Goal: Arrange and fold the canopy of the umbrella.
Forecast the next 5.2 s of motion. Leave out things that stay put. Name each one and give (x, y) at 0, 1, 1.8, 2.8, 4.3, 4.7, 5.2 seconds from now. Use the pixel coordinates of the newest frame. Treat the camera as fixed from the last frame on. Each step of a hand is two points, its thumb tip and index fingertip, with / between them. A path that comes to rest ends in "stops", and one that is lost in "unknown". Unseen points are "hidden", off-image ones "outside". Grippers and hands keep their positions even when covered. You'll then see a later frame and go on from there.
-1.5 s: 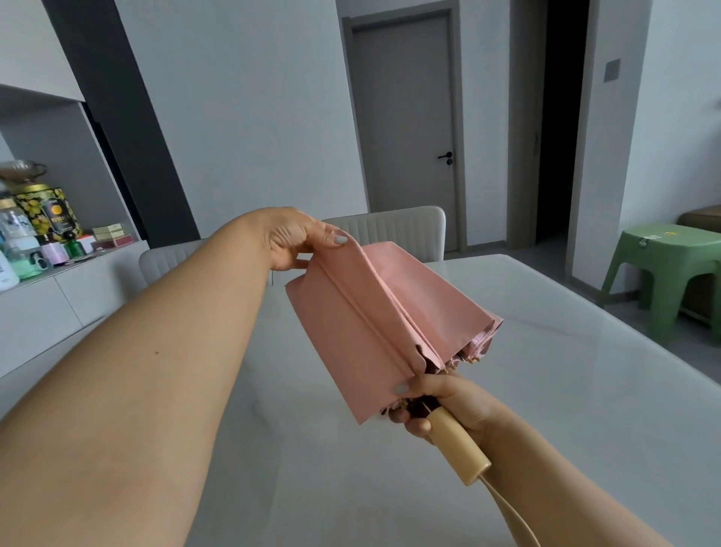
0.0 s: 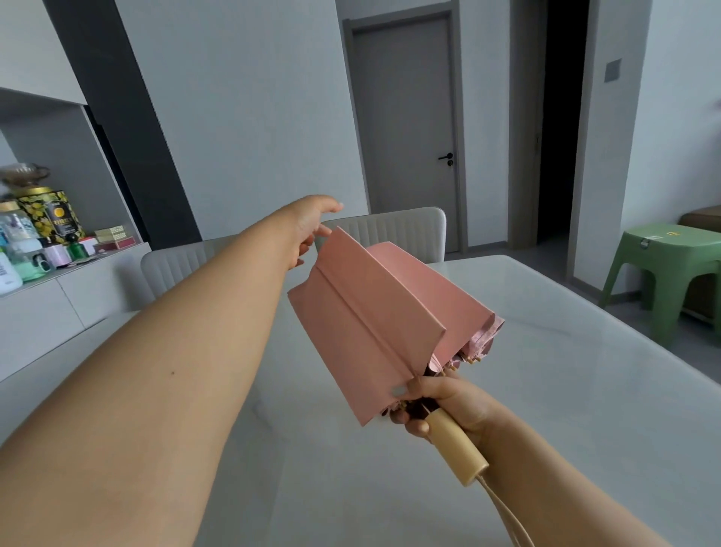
pink folding umbrella with wooden handle: (394, 336) (414, 316) (430, 308) (419, 305) (416, 319) stops
left hand: (340, 209)/(333, 239) (333, 240)/(331, 254) (405, 251)/(357, 245) (388, 259)/(395, 274) (368, 199)/(372, 231) (360, 209)/(348, 223) (362, 218)/(363, 210)
right hand: (392, 404)/(387, 387) (393, 373)/(388, 360) (399, 358)/(399, 363) (409, 370)/(373, 364) (397, 394)/(401, 381) (393, 395)/(394, 382) (395, 396)/(393, 384)

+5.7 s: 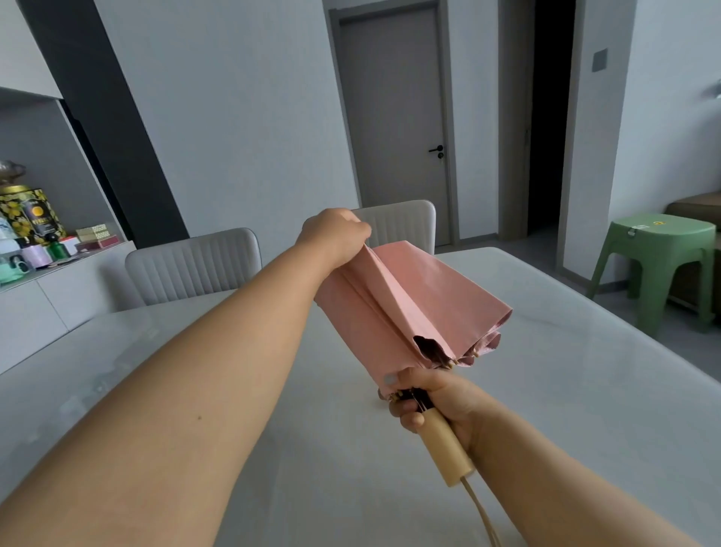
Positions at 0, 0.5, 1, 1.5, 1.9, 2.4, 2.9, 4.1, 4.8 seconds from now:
pink folding umbrella with wooden handle: (403, 323) (412, 321) (412, 313) (409, 315) (412, 325) (390, 298) (405, 308) (395, 316) (375, 323)
left hand: (361, 228)/(366, 234) (335, 262)/(330, 247) (337, 255)/(325, 237) (332, 276)/(328, 255) (381, 262)/(342, 266) (356, 250)/(345, 249) (373, 263)/(367, 268) (366, 224)/(356, 243) (336, 235)/(333, 237)
right hand: (384, 393)/(385, 382) (402, 361)/(383, 359) (461, 319)/(388, 343) (393, 358)/(395, 358) (387, 374)/(396, 375) (384, 361)/(380, 381) (391, 349)/(371, 386) (382, 369)/(390, 386) (373, 378)/(372, 391)

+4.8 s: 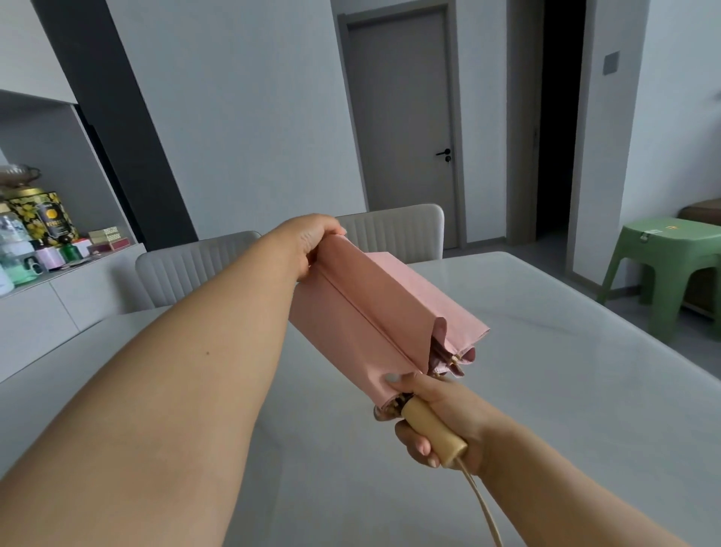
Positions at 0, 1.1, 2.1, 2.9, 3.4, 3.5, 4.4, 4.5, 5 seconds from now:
pink folding umbrella with wooden handle: (385, 327) (403, 312) (420, 312) (402, 320) (412, 320) (413, 321) (404, 319) (404, 317) (392, 315)
left hand: (345, 238)/(343, 240) (336, 266)/(348, 251) (379, 252)/(364, 243) (368, 283)/(355, 273) (375, 284)/(362, 280) (375, 287)/(355, 281) (357, 242)/(351, 244) (357, 245)/(351, 246) (338, 233)/(339, 229)
right hand: (383, 383)/(381, 396) (374, 387)/(383, 380) (397, 354)/(403, 372) (383, 367)/(389, 381) (394, 377)/(400, 385) (394, 377)/(399, 382) (403, 382)/(407, 382) stops

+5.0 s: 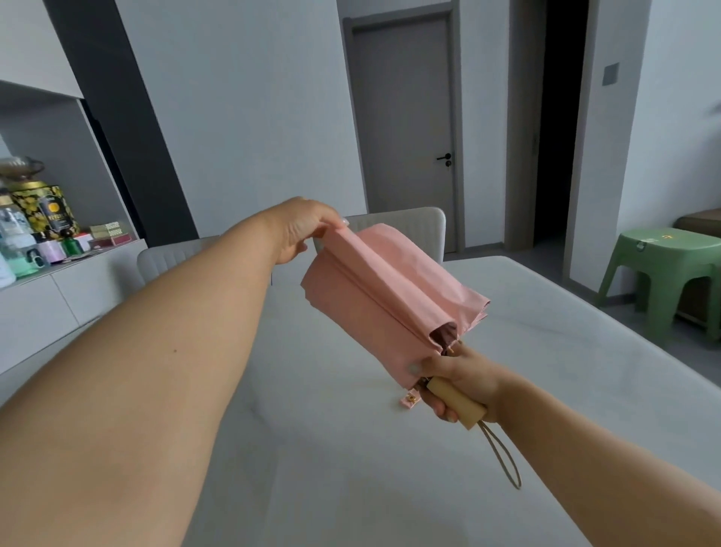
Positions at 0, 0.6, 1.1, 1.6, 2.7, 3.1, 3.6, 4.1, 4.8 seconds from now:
pink folding umbrella with wooden handle: (397, 308) (398, 313) (397, 315) (396, 315) (396, 312) (404, 305) (415, 305) (421, 301) (427, 300)
left hand: (344, 227)/(345, 222) (352, 245)/(351, 232) (351, 221)/(341, 243) (345, 243)/(341, 225) (332, 236)/(325, 246) (312, 262)/(317, 256) (319, 268)/(307, 251) (387, 257)/(352, 261) (388, 263)/(376, 265)
right hand: (407, 371)/(411, 373) (410, 377)/(408, 376) (414, 381)/(411, 377) (414, 378)/(411, 379) (410, 375)/(408, 373) (436, 357)/(400, 363) (413, 339)/(410, 363) (408, 347)/(413, 364) (422, 363)/(411, 360)

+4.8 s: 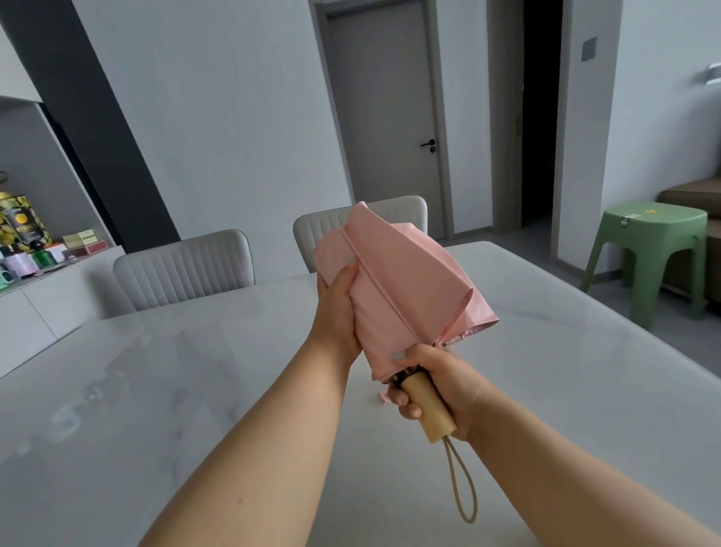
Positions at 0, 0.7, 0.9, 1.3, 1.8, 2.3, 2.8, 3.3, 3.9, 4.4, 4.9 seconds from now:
pink folding umbrella with wooden handle: (400, 298) (383, 312) (378, 312) (376, 312) (367, 313) (370, 315) (387, 314) (398, 302) (402, 306) (401, 300) (395, 303)
left hand: (359, 262)/(350, 263) (346, 204)/(346, 237) (330, 220)/(327, 224) (327, 220)/(322, 210) (331, 208)/(324, 215) (338, 171)/(352, 212) (334, 221)/(339, 237) (335, 261)/(327, 242) (360, 233)/(351, 219) (370, 274)/(334, 260) (366, 279)/(327, 262)
right hand: (393, 366)/(385, 362) (385, 382)/(382, 375) (382, 381)/(376, 376) (385, 383)/(380, 374) (388, 385)/(377, 383) (388, 382)/(376, 378) (390, 374)/(382, 369) (420, 306)/(389, 353) (385, 355)/(384, 364) (387, 356)/(384, 366) (387, 370)/(376, 362)

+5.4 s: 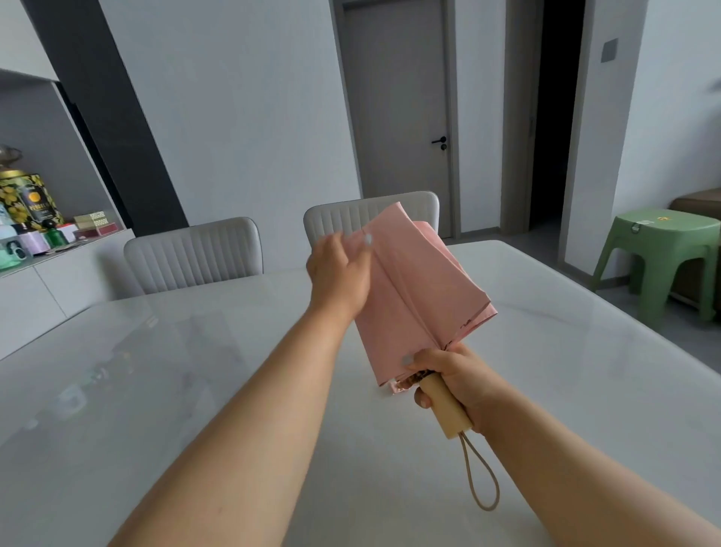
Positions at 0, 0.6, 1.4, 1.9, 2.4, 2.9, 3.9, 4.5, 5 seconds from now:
pink folding umbrella with wooden handle: (415, 302) (399, 312) (394, 317) (399, 314) (404, 313) (408, 311) (413, 305) (394, 307) (405, 307)
left hand: (364, 236)/(349, 241) (366, 178)/(358, 222) (372, 225)/(360, 224) (353, 193)/(358, 199) (370, 244)/(373, 246) (351, 270)/(341, 241) (387, 264)/(358, 240) (364, 280)/(331, 258) (370, 280)/(340, 259)
right hand: (404, 367)/(399, 354) (398, 381)/(390, 360) (397, 386)/(385, 360) (397, 380)/(390, 360) (398, 376)/(392, 349) (432, 317)/(398, 345) (396, 365)/(390, 356) (386, 374)/(380, 346) (398, 376)/(394, 371)

